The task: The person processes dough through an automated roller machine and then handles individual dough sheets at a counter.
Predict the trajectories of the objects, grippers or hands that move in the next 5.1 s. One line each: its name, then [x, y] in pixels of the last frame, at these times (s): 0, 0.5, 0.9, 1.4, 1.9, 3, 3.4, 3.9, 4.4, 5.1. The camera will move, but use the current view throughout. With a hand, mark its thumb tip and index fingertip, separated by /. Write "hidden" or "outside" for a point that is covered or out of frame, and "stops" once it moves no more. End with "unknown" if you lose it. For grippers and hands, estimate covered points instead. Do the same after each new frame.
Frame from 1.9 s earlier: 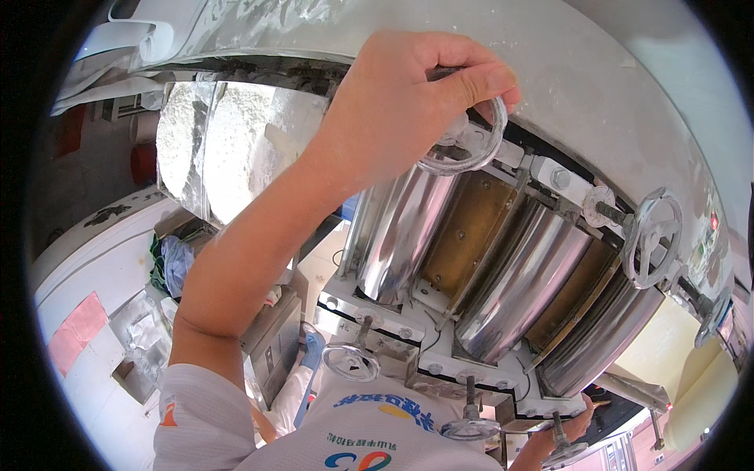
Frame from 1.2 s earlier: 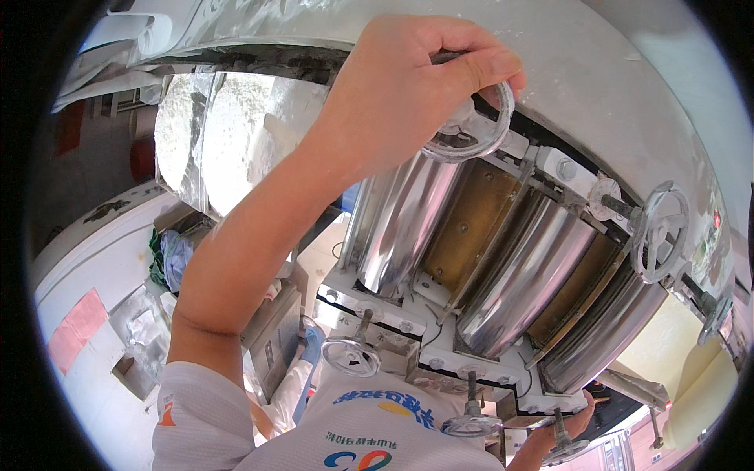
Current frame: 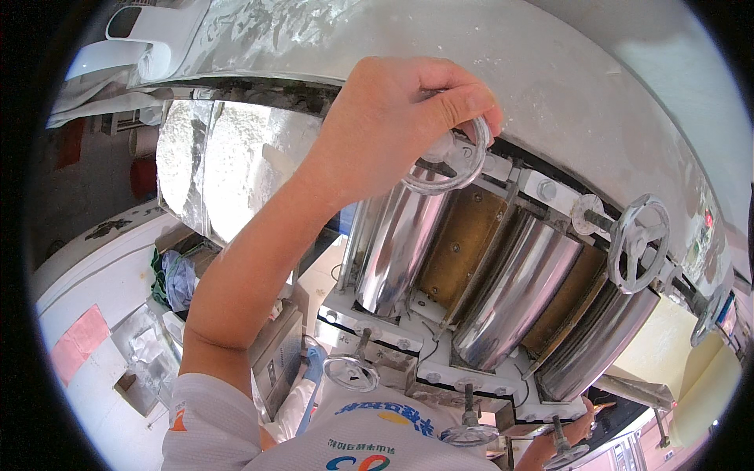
left hand: [480, 99]/[482, 120] [482, 94]/[486, 116] [481, 98]/[484, 119] [469, 95]/[469, 105] [593, 252]/[659, 193] [598, 292]/[661, 209] [613, 283]/[662, 202] [594, 309]/[650, 191] [593, 319]/[645, 186] [592, 332]/[629, 191]
right hand: [585, 410]/[582, 401] [586, 411]/[582, 401] [588, 409]/[581, 401] [571, 398]/[581, 394] [588, 400]/[581, 389] [577, 410]/[572, 400] [578, 410]/[572, 400] [577, 413]/[569, 405] [574, 415]/[566, 407] [572, 419]/[564, 411]

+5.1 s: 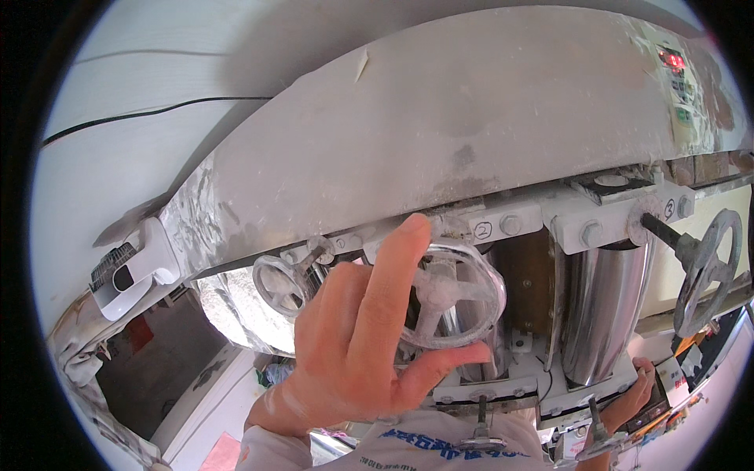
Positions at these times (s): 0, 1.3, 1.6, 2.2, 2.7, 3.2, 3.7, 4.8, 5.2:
silver three-spoke handwheel: [444, 292] [443, 293] [444, 293] [432, 308] stops
silver three-spoke handwheel: [481, 443] [481, 443] [481, 443] [481, 443] [481, 443] [481, 443] [485, 437] [483, 441] [481, 410]
left hand: [483, 364]/[407, 226] [485, 364]/[396, 238] [483, 362]/[393, 239] [487, 329]/[396, 225] [456, 447]/[459, 423] [467, 446]/[506, 433] [475, 442]/[508, 426] [496, 436]/[505, 442] [505, 407]/[499, 404]
right hand: [644, 373]/[635, 366] [646, 374]/[635, 368] [646, 374]/[636, 369] [643, 367]/[636, 361] [644, 358]/[634, 346] [651, 339]/[650, 318] [658, 306]/[656, 301] [661, 308]/[659, 296] [655, 301]/[648, 296]

